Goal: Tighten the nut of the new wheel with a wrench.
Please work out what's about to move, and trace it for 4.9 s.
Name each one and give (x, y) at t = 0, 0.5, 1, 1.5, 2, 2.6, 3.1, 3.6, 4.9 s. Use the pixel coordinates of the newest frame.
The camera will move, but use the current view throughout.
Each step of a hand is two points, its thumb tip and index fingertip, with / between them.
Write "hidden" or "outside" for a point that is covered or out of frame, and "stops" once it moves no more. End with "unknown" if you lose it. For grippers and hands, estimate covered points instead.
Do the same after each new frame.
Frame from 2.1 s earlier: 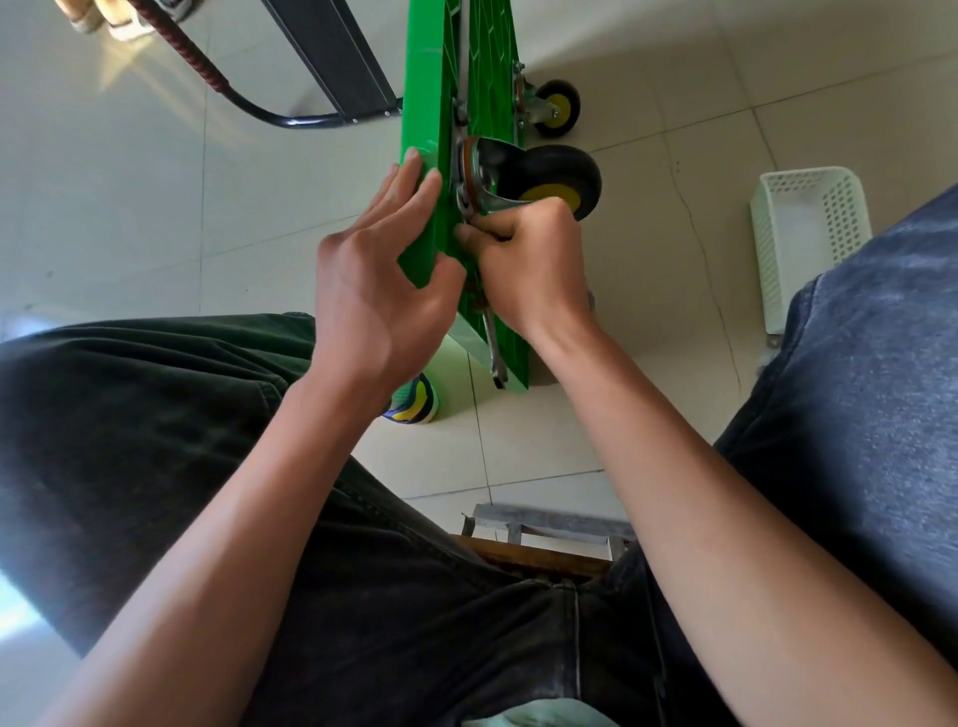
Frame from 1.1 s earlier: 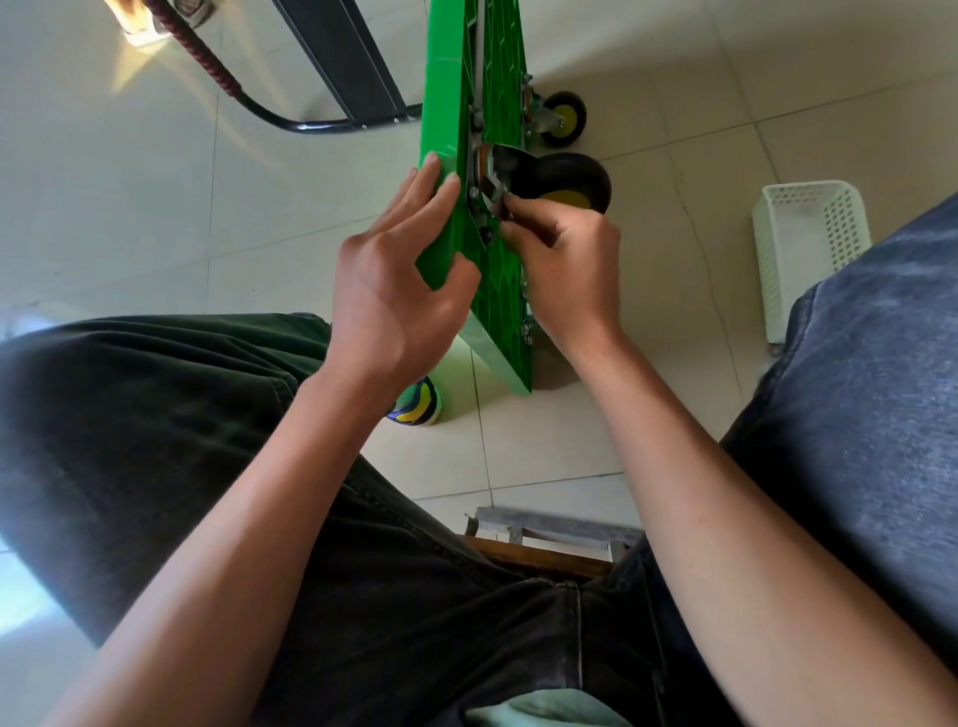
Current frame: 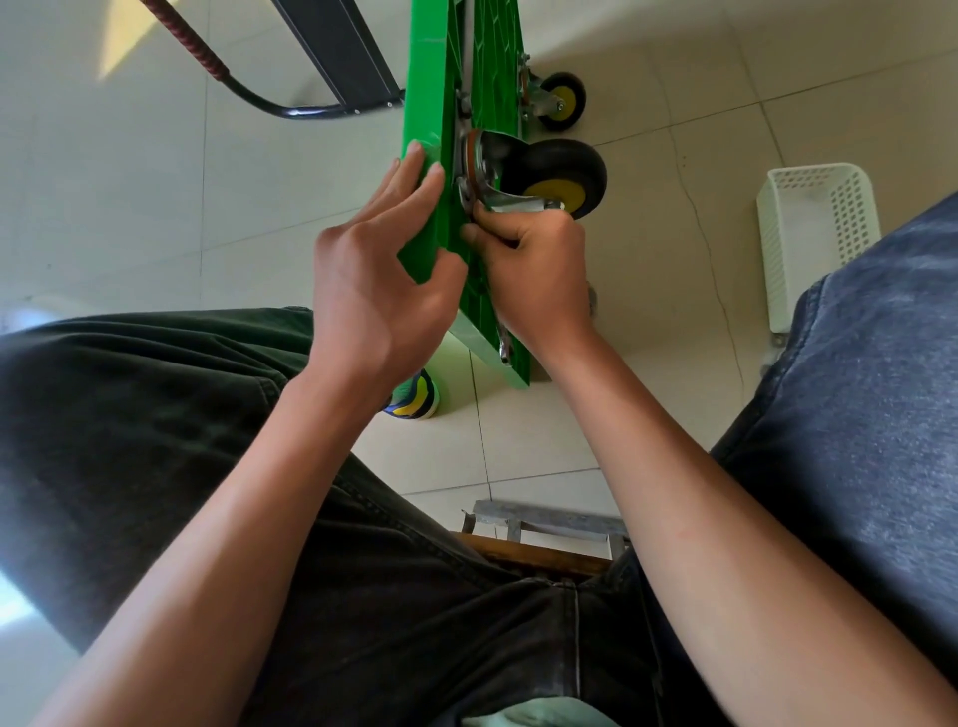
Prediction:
silver open-ended wrench: (495, 318) (511, 263) (497, 218) (506, 307) (505, 307) (488, 282) (527, 268) (555, 233) (540, 262)
left hand: (440, 254)/(435, 169) (443, 254)/(435, 169) (444, 252)/(437, 168) (440, 255)/(433, 171) (435, 257)/(433, 172) (432, 257)/(428, 166) (423, 225)/(429, 185) (497, 280)/(505, 281) (536, 287)/(547, 298)
right hand: (475, 231)/(469, 211) (472, 210)/(477, 225) (497, 226)/(487, 203) (482, 229)/(472, 206) (478, 229)/(469, 213) (466, 220)/(467, 232) (522, 234)/(511, 252) (570, 179)/(552, 166) (533, 249)/(540, 196)

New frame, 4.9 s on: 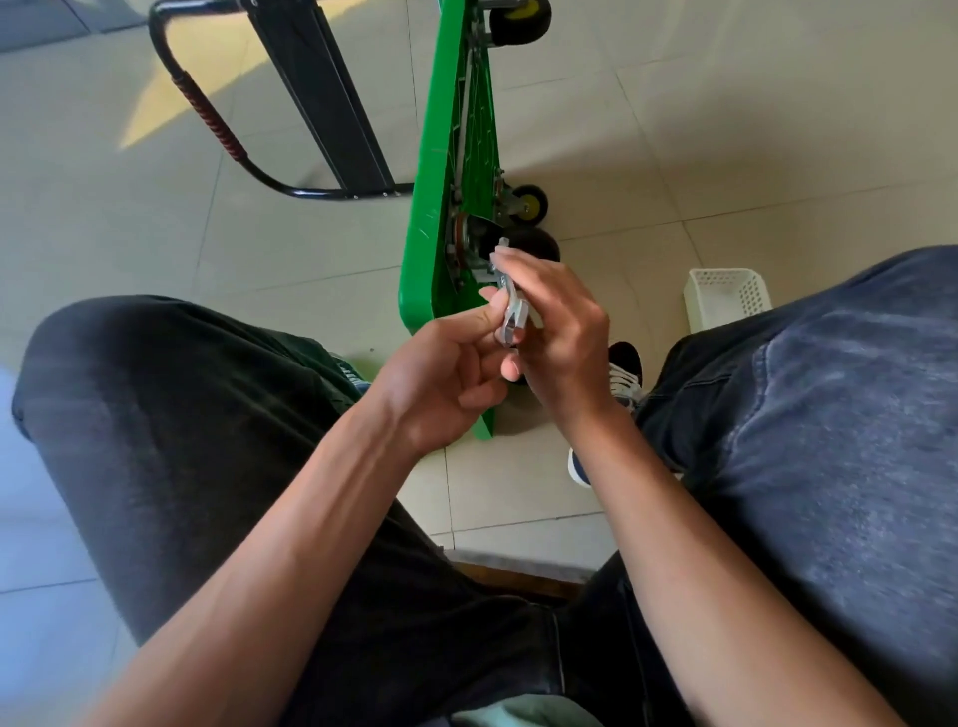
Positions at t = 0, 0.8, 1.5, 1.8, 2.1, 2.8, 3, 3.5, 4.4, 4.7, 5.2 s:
silver open-ended wrench: (512, 297) (533, 154) (492, 158) (464, 139) (473, 116) (478, 192) (493, 182) (529, 138) (478, 154) (472, 133) (483, 154)
left hand: (510, 307)/(517, 317) (466, 210)/(442, 174) (441, 240)/(433, 178) (434, 245)/(431, 186) (434, 243)/(430, 184) (437, 238)/(434, 182) (439, 235)/(433, 182) (441, 231)/(438, 189) stops
right hand: (507, 292)/(513, 255) (510, 164)/(519, 154) (478, 169)/(488, 156) (455, 162)/(465, 146) (459, 139)/(467, 133) (469, 190)/(471, 197) (486, 171)/(485, 182) (501, 159)/(514, 147) (468, 170)/(477, 152) (462, 157)/(471, 143) (465, 157)/(470, 174)

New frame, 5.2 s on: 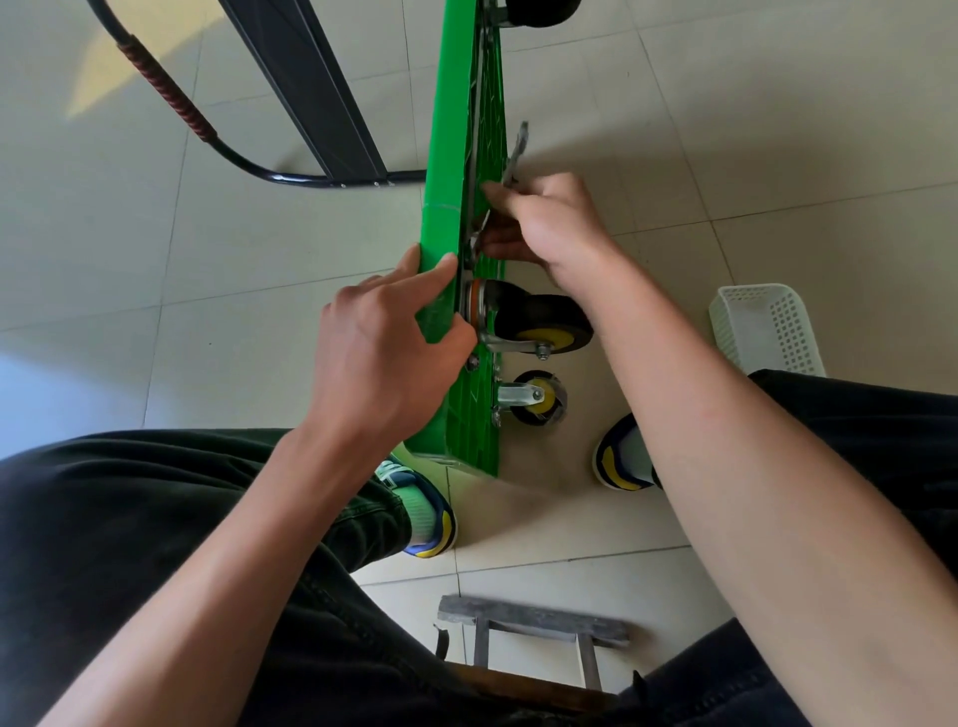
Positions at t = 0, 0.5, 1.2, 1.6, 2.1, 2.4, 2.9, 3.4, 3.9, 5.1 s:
silver open-ended wrench: (501, 186) (540, 191) (513, 205) (498, 181) (513, 168) (509, 212) (550, 185) (534, 180) (486, 182) (506, 212)
right hand: (479, 190)/(485, 210) (525, 191)/(522, 203) (492, 230)/(504, 206) (480, 215)/(498, 196) (493, 185)/(497, 192) (488, 213)/(492, 224) (531, 193)/(533, 199) (503, 215)/(521, 195) (472, 219)/(485, 199) (489, 211)/(490, 219)

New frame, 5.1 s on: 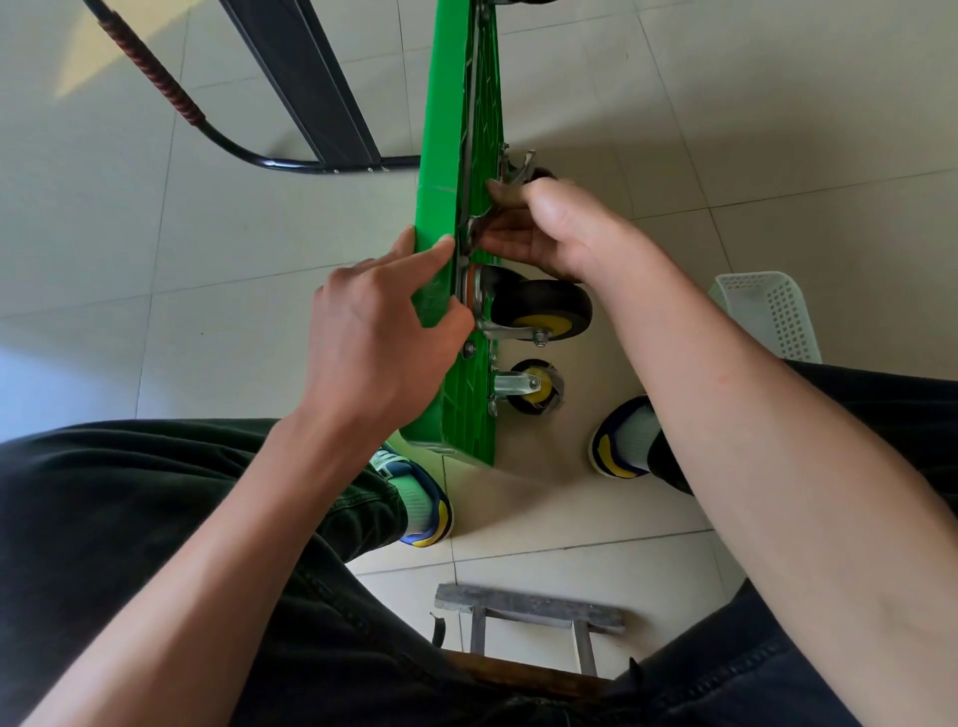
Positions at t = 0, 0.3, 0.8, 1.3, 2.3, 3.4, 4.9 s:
silver open-ended wrench: (503, 195) (547, 150) (494, 179) (483, 175) (489, 206) (500, 186) (493, 137)
right hand: (485, 194)/(486, 202) (526, 159)/(526, 169) (475, 208)/(490, 182) (470, 203)/(484, 186) (498, 196)/(480, 209) (476, 216)/(486, 195) (467, 136)/(480, 185)

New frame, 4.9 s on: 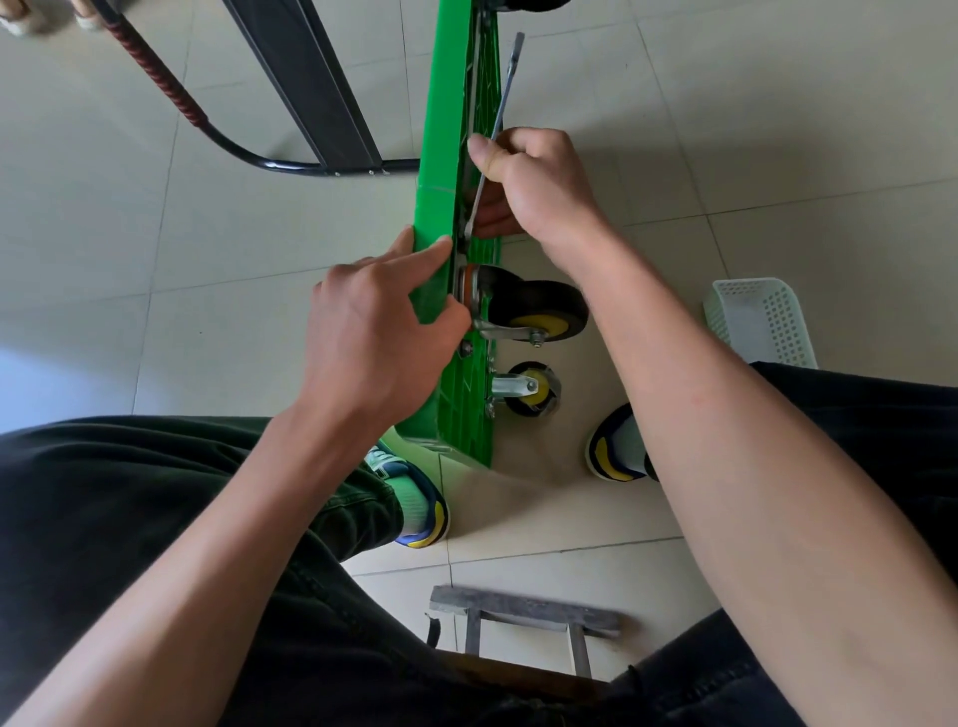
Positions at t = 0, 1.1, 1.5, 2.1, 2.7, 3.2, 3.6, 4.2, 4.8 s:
silver open-ended wrench: (493, 139) (533, 145) (521, 160) (490, 180) (497, 242) (518, 228) (510, 174) (484, 168) (489, 196)
left hand: (444, 299)/(444, 232) (446, 267)/(443, 213) (446, 263)/(439, 211) (447, 261)/(444, 215) (448, 260)/(445, 214) stops
right hand: (467, 139)/(479, 187) (507, 168)/(517, 156) (496, 187)/(508, 169) (469, 212)/(482, 204) (480, 239)/(485, 256) (506, 219)/(505, 235) (487, 197)/(497, 195) (460, 199)/(488, 202) (467, 214)/(483, 216)

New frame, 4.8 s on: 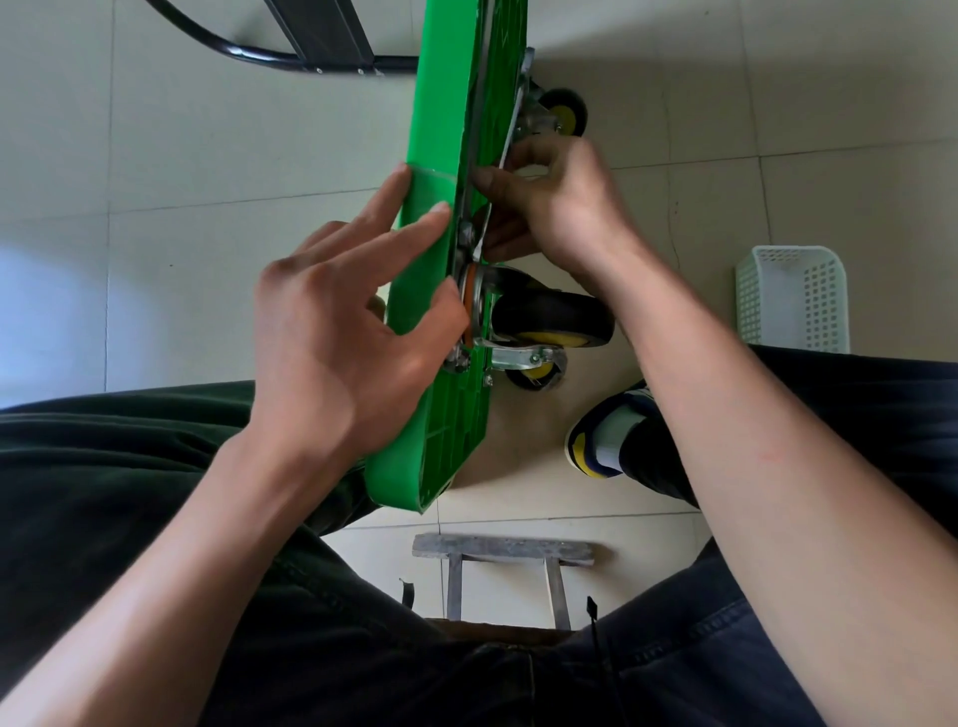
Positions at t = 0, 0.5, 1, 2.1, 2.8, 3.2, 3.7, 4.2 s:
silver open-ended wrench: (503, 153) (504, 237) (540, 129) (509, 125) (511, 151) (505, 222) (556, 170) (523, 134)
right hand: (474, 179)/(493, 178) (490, 230)/(492, 251) (511, 156)/(523, 157) (470, 164)/(494, 160) (482, 176)/(502, 177) (485, 216)/(490, 244) (536, 170)/(538, 181) (489, 170)/(512, 165)

